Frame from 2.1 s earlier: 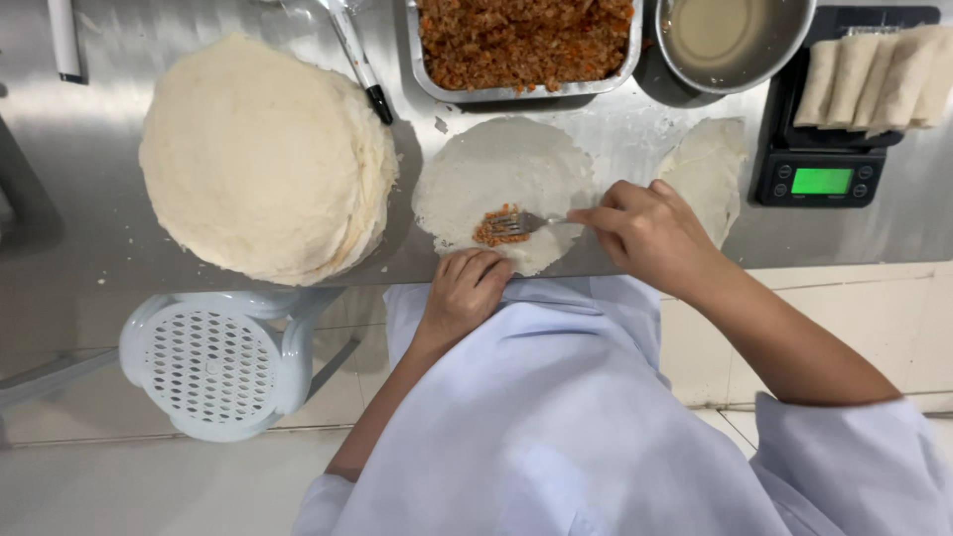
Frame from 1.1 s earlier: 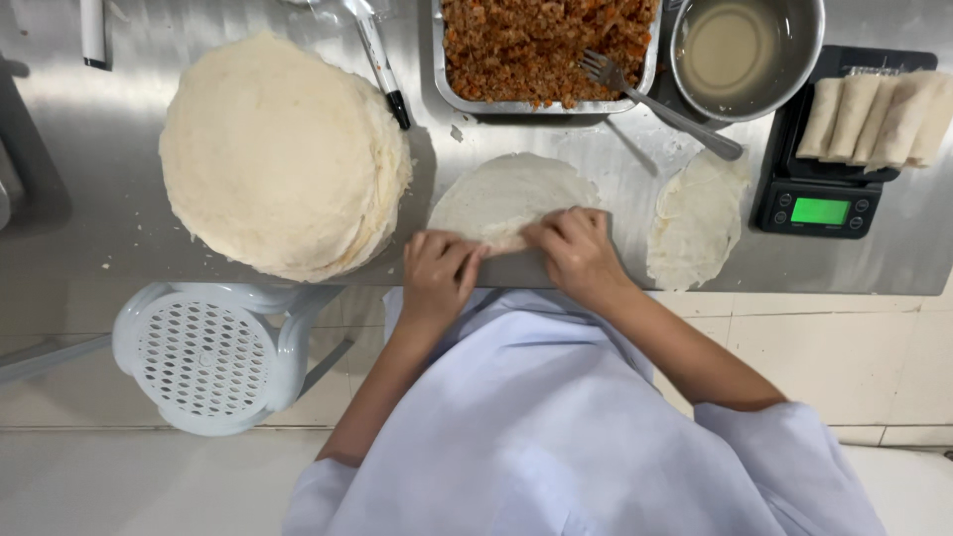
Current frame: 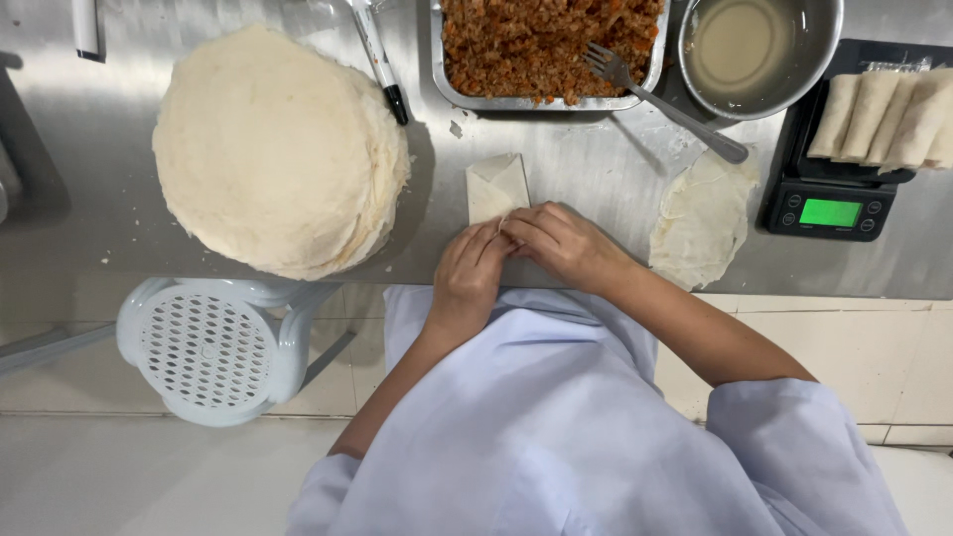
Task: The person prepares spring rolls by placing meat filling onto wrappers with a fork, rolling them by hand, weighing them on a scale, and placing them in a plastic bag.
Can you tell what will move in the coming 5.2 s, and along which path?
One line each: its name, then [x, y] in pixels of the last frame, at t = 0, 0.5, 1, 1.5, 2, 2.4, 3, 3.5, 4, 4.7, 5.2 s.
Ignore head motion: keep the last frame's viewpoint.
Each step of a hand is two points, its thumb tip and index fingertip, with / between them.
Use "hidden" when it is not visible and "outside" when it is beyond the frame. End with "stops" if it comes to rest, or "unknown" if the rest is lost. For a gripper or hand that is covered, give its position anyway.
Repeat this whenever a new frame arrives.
spring roll wrapper with filling: [497, 201] [495, 192] [491, 174] [529, 199] [572, 208] [534, 193] [504, 210] [508, 234] [481, 257] [564, 275] [632, 259]
torn wrapper piece: [703, 217] [703, 217] [703, 217] [703, 217] [703, 217] [703, 217] [703, 217] [703, 217] [740, 219] hidden hidden
spring roll: [919, 121] [919, 121] [919, 121] [919, 121] [919, 121] [919, 121] [919, 121] [919, 121] [919, 121] [911, 116] [711, 209]
left hand: [510, 239]/[511, 231] [487, 218]/[479, 201] [478, 198]/[468, 188] [533, 202]/[534, 176] [573, 203]/[580, 190] [528, 187]/[542, 159] [493, 212]/[496, 201] [503, 247]/[505, 220] [476, 275]/[476, 247] [555, 288]/[562, 263] [628, 260]/[628, 245]
right hand: [511, 239]/[501, 223] [503, 221]/[504, 211] [492, 198]/[490, 191] [545, 216]/[531, 194] [727, 125]/[749, 113] [595, 211]/[563, 193] [519, 198]/[523, 202] [523, 239]/[520, 230] [662, 229]/[668, 224] [884, 146]/[905, 137] [771, 219]/[770, 187]

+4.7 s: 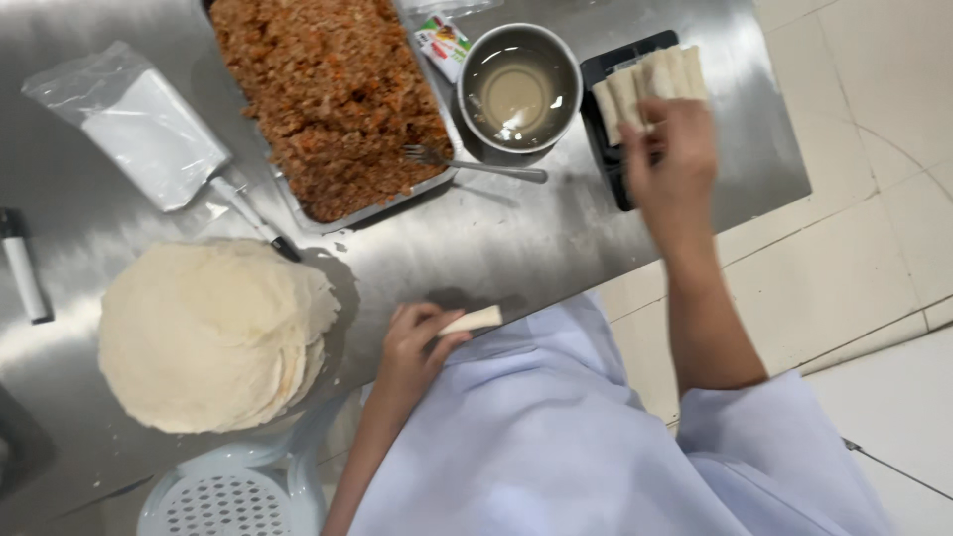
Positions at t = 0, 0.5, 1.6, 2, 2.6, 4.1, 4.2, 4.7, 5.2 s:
spring roll wrapper with filling: [469, 320] [519, 282] stops
spring roll: [655, 89] [577, 211] [520, 269] stops
spring roll: [625, 98] [625, 98] [631, 94] [521, 244] [522, 253] stops
spring roll: [649, 92] [649, 92] [649, 92] [649, 92] [645, 89] [525, 235] stops
spring roll: [608, 112] [608, 112] [608, 112] [608, 112] [608, 112] [557, 201] [534, 222] [526, 218] [527, 226]
left hand: [466, 333]/[462, 311] [516, 284]/[512, 273] [514, 287]/[506, 258] [513, 286]/[505, 259] [514, 285]/[503, 236] [516, 287]/[495, 215] [515, 287]/[494, 215] [516, 286]/[493, 214] [516, 282]/[501, 196]
right hand: [619, 127]/[625, 116] [598, 205]/[585, 182] [637, 119]/[642, 96] [539, 253]/[520, 235] [616, 133]/[623, 103] [568, 211]/[561, 178] [546, 229]/[534, 201] [536, 223]/[523, 206] [552, 208]/[539, 202]

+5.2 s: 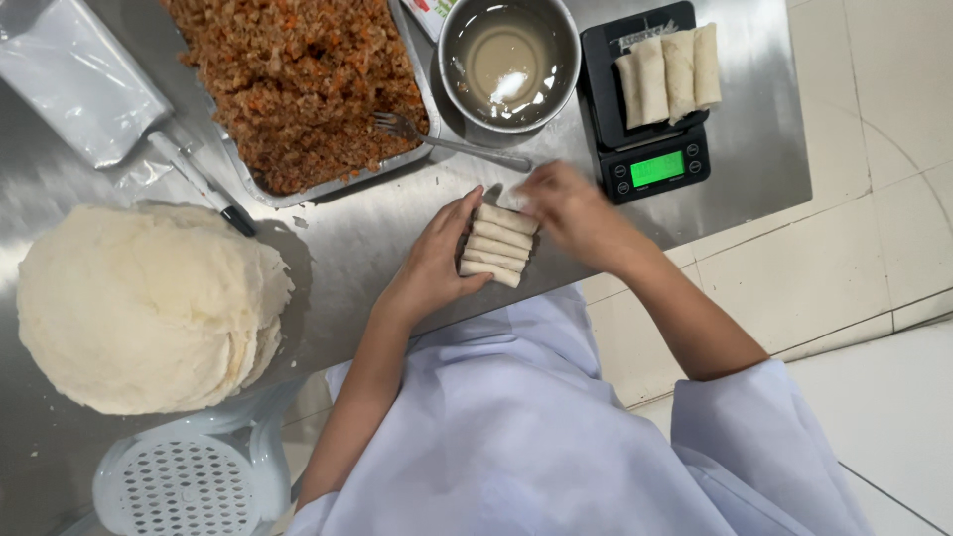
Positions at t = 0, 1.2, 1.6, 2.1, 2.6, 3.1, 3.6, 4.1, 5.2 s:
spring roll wrapper with filling: [490, 274] [492, 272] [492, 270] [515, 255] [515, 254] [509, 278] [543, 269] [452, 408] [446, 349]
spring roll: [493, 259] [495, 259] [491, 256] [518, 243] [518, 241] [512, 263] [547, 259] [445, 396] [439, 339]
spring roll: [497, 247] [496, 245] [492, 244] [521, 229] [521, 230] [515, 251] [550, 248] [438, 385] [432, 328]
spring roll: [502, 235] [501, 233] [498, 232] [533, 207] [533, 207] [521, 249] [551, 259] [415, 412] [410, 345]
spring roll: [506, 219] [505, 220] [503, 219] [532, 199] [532, 199] [523, 229] [554, 240] [417, 378] [411, 319]
spring roll: [651, 79] [509, 205] [508, 205] [538, 187] [539, 186] [528, 215] [558, 220] [417, 356] hidden
clear plastic bag: hidden hidden hidden outside outside [341, 302] [366, 285] [358, 278] [357, 278]
left hand: [490, 277]/[479, 184] [492, 279]/[494, 171] [490, 284]/[507, 180] outside outside [376, 342]/[321, 309] [401, 343]/[400, 329] [403, 321]/[395, 314] [417, 331]/[403, 307]
right hand: [534, 201]/[521, 193] [505, 256]/[499, 200] [479, 277]/[491, 205] [503, 255]/[532, 192] [498, 259]/[529, 193] [491, 279]/[521, 214] [525, 284]/[556, 221] [445, 420]/[411, 355] [437, 359]/[413, 306]

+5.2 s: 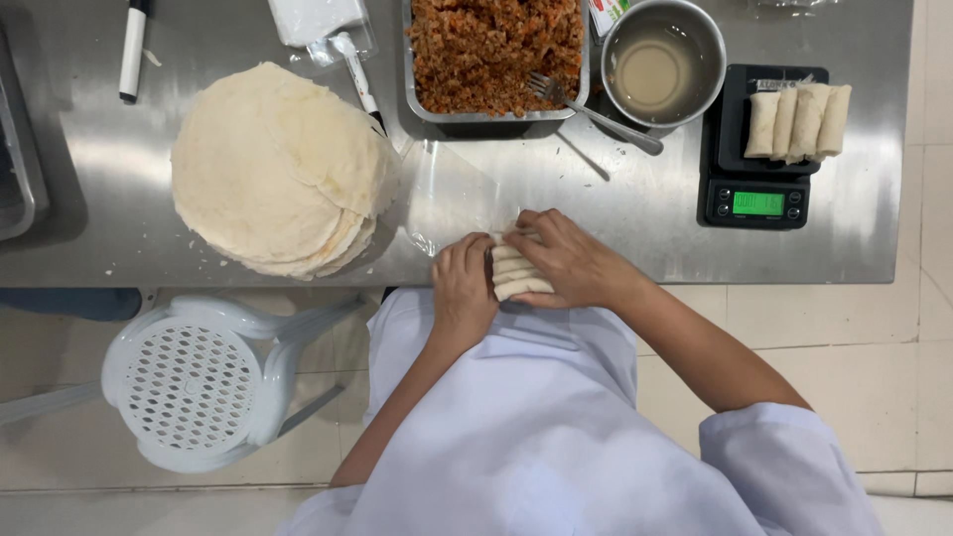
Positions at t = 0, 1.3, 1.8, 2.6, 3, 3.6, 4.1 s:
spring roll wrapper with filling: [521, 289] [468, 255] [452, 246] [500, 270] [500, 274] [454, 228] [441, 223]
spring roll: [518, 277] [481, 253] [464, 248] [510, 261] [507, 263] [465, 225] [454, 220]
spring roll: [515, 265] [492, 250] [475, 251] [520, 254] [512, 251] [477, 221] [467, 215]
spring roll: [511, 253] [505, 248] [487, 254] [531, 245] [517, 240] [489, 219] [479, 212]
spring roll: [508, 243] [516, 243] [498, 257] [541, 237] [526, 229] [500, 215] [492, 211]
spring roll: hidden [528, 239] [511, 259] [552, 229] [534, 218] [513, 207] [504, 214]
clear plastic bag: [459, 205] [491, 237] [484, 243] [521, 240] [507, 244] [472, 224] [475, 224]
left hand: [491, 274]/[490, 245] [460, 275]/[463, 271] [500, 292]/[460, 238] [502, 288]/[492, 275] [500, 303]/[500, 304] [480, 291]/[478, 289] [505, 244]/[500, 252]
right hand: [509, 296]/[506, 239] [501, 280]/[526, 260] [523, 266]/[524, 248] [550, 292]/[560, 260] [499, 278]/[522, 240] [479, 255]/[501, 225] [533, 277]/[533, 279]

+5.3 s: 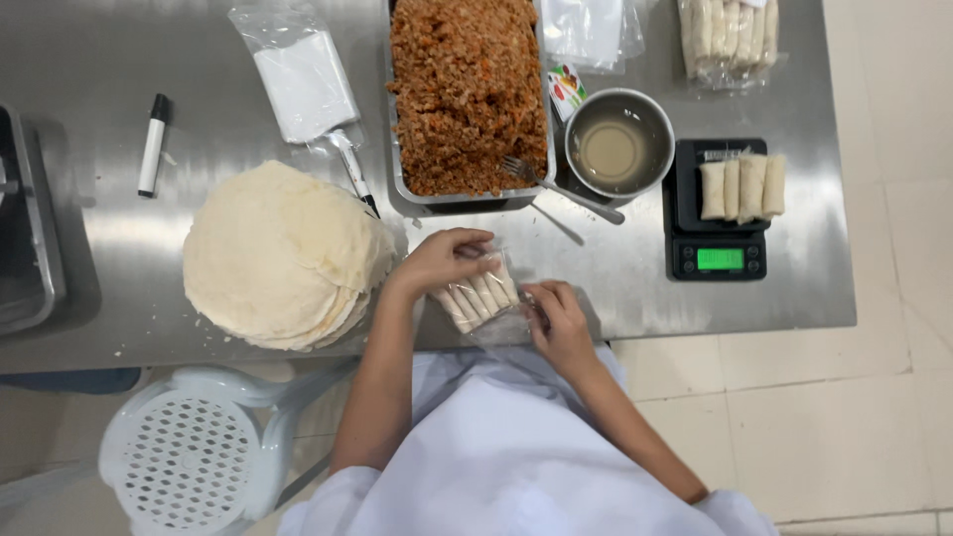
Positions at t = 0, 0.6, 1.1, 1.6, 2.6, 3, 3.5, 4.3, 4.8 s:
spring roll wrapper with filling: [451, 310] [451, 305] [450, 294] [451, 293] [448, 276] [447, 289] stops
spring roll: [463, 305] [464, 299] [461, 287] [463, 287] [461, 273] [460, 287] stops
spring roll: [475, 299] [475, 292] [473, 283] [474, 280] [473, 272] [472, 283] stops
spring roll: [487, 293] [486, 287] [484, 276] [485, 274] [484, 270] [484, 279] stops
spring roll: [774, 185] [774, 185] [774, 185] [774, 185] [774, 185] [783, 185] [759, 209] [659, 269] [625, 296]
left hand: [498, 274]/[497, 240] [520, 367]/[524, 328] [515, 296]/[508, 305] [478, 353]/[478, 351] [500, 303]/[484, 306] [467, 355]/[492, 320] [633, 318]/[652, 312] [624, 282]/[652, 256] [617, 296]/[619, 283]
right hand: [528, 303]/[521, 289] [533, 324]/[528, 310] [531, 335]/[523, 327] [471, 306]/[484, 302] [526, 329]/[516, 325] [761, 204]/[785, 198] [779, 221]/[781, 203] [705, 272]/[706, 259] [641, 304]/[643, 293]

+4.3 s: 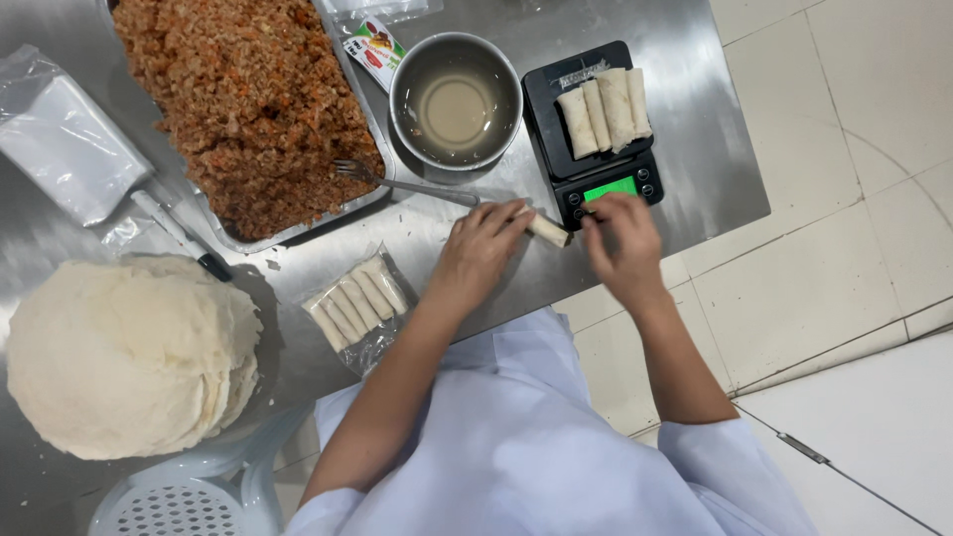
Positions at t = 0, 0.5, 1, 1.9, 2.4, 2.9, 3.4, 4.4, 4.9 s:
spring roll: [542, 226] [512, 271] [497, 303] stops
spring roll: [616, 107] [616, 107] [611, 121] [491, 285] [494, 285] stops
spring roll: [578, 124] [578, 124] [578, 124] [578, 124] [578, 124] [523, 224] [502, 271] stops
spring roll: [597, 116] [597, 116] [597, 116] [597, 116] [597, 116] [597, 116] [597, 116] [499, 255] [503, 254]
left hand: [513, 250]/[531, 214] [504, 273]/[505, 256] [485, 307]/[485, 286] [486, 304]/[469, 272] [486, 303]/[474, 267] [491, 308]/[479, 275] [494, 304]/[476, 245] [495, 301]/[477, 238] [492, 306]/[478, 235]
right hand: [586, 219]/[582, 205] [534, 270]/[532, 259] [619, 136]/[620, 117] [509, 292]/[494, 279] [515, 281]/[504, 276] [542, 237]/[533, 212] [520, 261]/[510, 254] [524, 265]/[498, 260] [513, 274]/[498, 254]

